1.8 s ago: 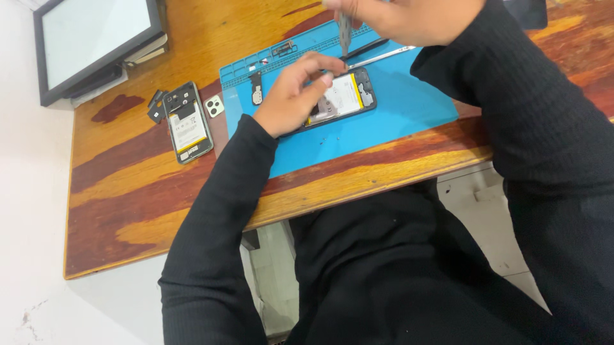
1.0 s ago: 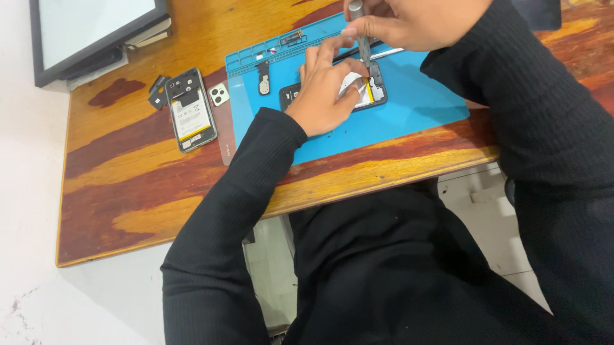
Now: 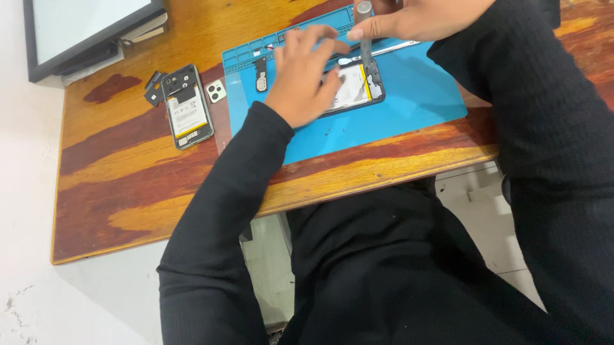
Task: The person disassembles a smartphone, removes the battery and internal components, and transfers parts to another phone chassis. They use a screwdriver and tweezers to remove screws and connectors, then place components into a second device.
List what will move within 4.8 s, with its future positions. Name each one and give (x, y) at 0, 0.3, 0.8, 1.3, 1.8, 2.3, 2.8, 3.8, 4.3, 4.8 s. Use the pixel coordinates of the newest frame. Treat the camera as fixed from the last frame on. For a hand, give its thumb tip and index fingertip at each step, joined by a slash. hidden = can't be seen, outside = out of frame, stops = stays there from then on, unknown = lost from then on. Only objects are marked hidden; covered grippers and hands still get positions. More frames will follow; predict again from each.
silver precision screwdriver: (366, 40) (363, 43) (356, 46) (355, 40) (353, 45) (360, 45) (331, 8) (319, 12) hidden hidden
left hand: (335, 77)/(342, 56) (305, 59)/(315, 44) (331, 145)/(342, 131) (342, 133)/(337, 126) (344, 129)/(337, 124) (334, 59)/(327, 61) (283, 21)/(293, 41) (286, 21)/(300, 40) (290, 21)/(300, 41) (294, 34)/(292, 48)
right hand: (364, 38)/(368, 16) (361, 41)/(368, 16) (349, 43)/(362, 22) (344, 36)/(357, 14) (339, 41)/(353, 15) (350, 47)/(362, 15) (339, 20)/(343, 10) (341, 17)/(337, 12) unknown

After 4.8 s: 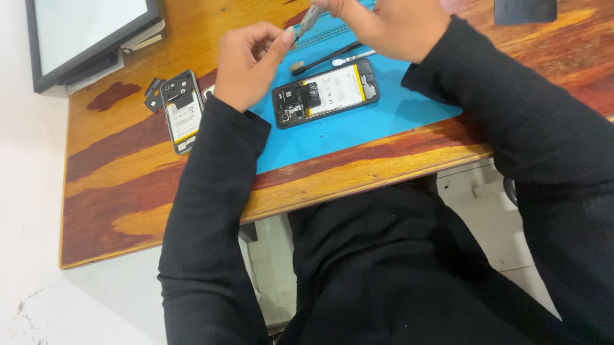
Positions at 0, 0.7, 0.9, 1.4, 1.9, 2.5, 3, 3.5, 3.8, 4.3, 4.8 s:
silver precision screwdriver: hidden (313, 45) (312, 47) (308, 49) (302, 50) (311, 52) (307, 57) (304, 58) (305, 54) outside outside
left hand: (289, 36)/(288, 50) (298, 52)/(299, 79) (300, 53)/(299, 80) (297, 49)/(300, 80) (284, 30)/(292, 72) (279, 39)/(282, 54) (285, 39)/(283, 60) (289, 47)/(283, 77) (289, 49)/(281, 69) (335, 127)/(338, 113) (343, 134)/(342, 123)

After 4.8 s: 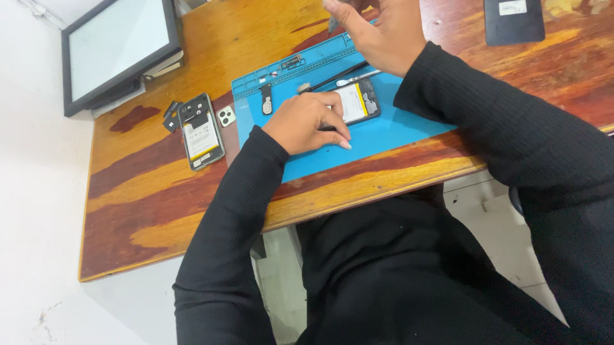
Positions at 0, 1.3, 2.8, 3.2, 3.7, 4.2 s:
silver precision screwdriver: (335, 16) (319, 41) (326, 36) (324, 65) (316, 90) (313, 97)
left hand: (348, 149)/(347, 139) (285, 40)/(295, 60) (303, 61)/(305, 71) (304, 119)/(314, 114) (308, 131)/(315, 127) (308, 132)/(313, 127)
right hand: (336, 10)/(334, 9) (324, 46)/(329, 32) (328, 34)/(331, 15) (320, 59)/(313, 26) (313, 91)/(313, 62) (313, 98)/(306, 76)

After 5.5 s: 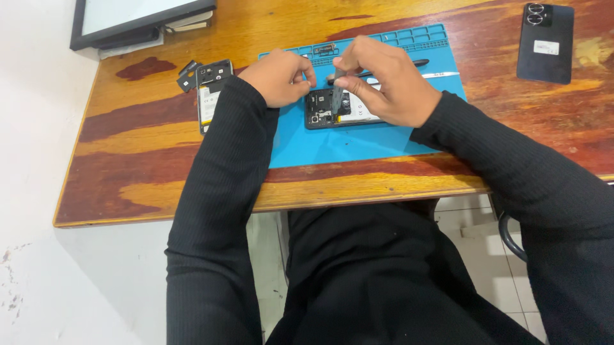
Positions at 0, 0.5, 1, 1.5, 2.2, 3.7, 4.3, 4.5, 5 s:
silver precision screwdriver: (338, 91) (335, 93) (333, 94) (374, 27) (389, 19) (356, 40) (356, 38) (356, 38) (359, 34)
left hand: (304, 87)/(310, 83) (313, 101)/(319, 100) (307, 93)/(309, 89) (331, 141)/(340, 130) (353, 119)/(348, 116) (327, 46)/(325, 64) (322, 43)/(322, 61) (323, 44)/(321, 63) (320, 35)/(320, 56)
right hand: (339, 83)/(345, 69) (334, 85)/(341, 71) (328, 90)/(340, 76) (388, 6)/(390, 4) outside (362, 41)/(377, 24) (367, 40)/(380, 27) (366, 39)/(381, 26) (367, 35)/(388, 24)

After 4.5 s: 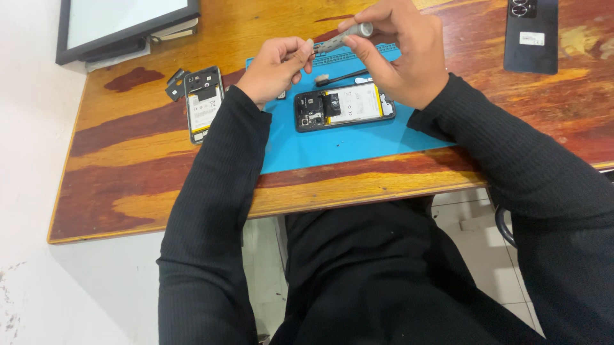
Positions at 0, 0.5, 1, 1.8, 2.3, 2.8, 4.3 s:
silver precision screwdriver: (342, 38) (345, 34) (346, 33) (347, 42) (341, 59) (334, 75) (321, 90)
left hand: (311, 45)/(311, 64) (307, 37)/(308, 57) (307, 35)/(310, 54) (320, 63)/(320, 73) (313, 55)/(323, 79) (313, 55)/(324, 85) (313, 51)/(324, 77)
right hand: (352, 39)/(366, 25) (353, 35)/(373, 22) (353, 34)/(374, 24) (355, 32)/(369, 15) (342, 49)/(353, 28) (334, 66)/(338, 47) (321, 95)/(317, 73)

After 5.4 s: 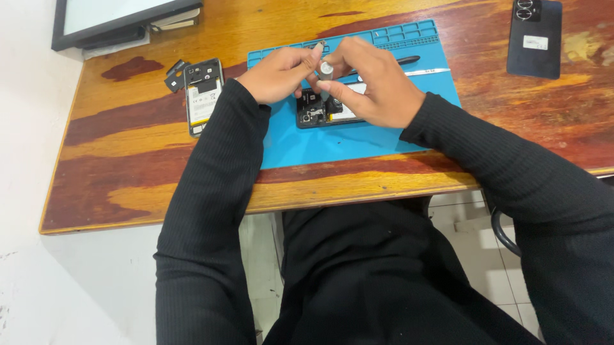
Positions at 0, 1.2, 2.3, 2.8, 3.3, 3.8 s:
silver precision screwdriver: (325, 83) (377, 31) (374, 31) (385, 28) (368, 27) (355, 29)
left hand: (318, 52)/(323, 77) (335, 141)/(338, 136) (350, 146)/(346, 137) (352, 109)/(344, 110) (337, 88)/(336, 96) (327, 61)/(322, 78)
right hand: (325, 85)/(334, 67) (376, 11)/(375, 14) (370, 17)/(371, 22) (386, 9)/(384, 22) (389, 16)/(380, 28) (369, 29)/(365, 17)

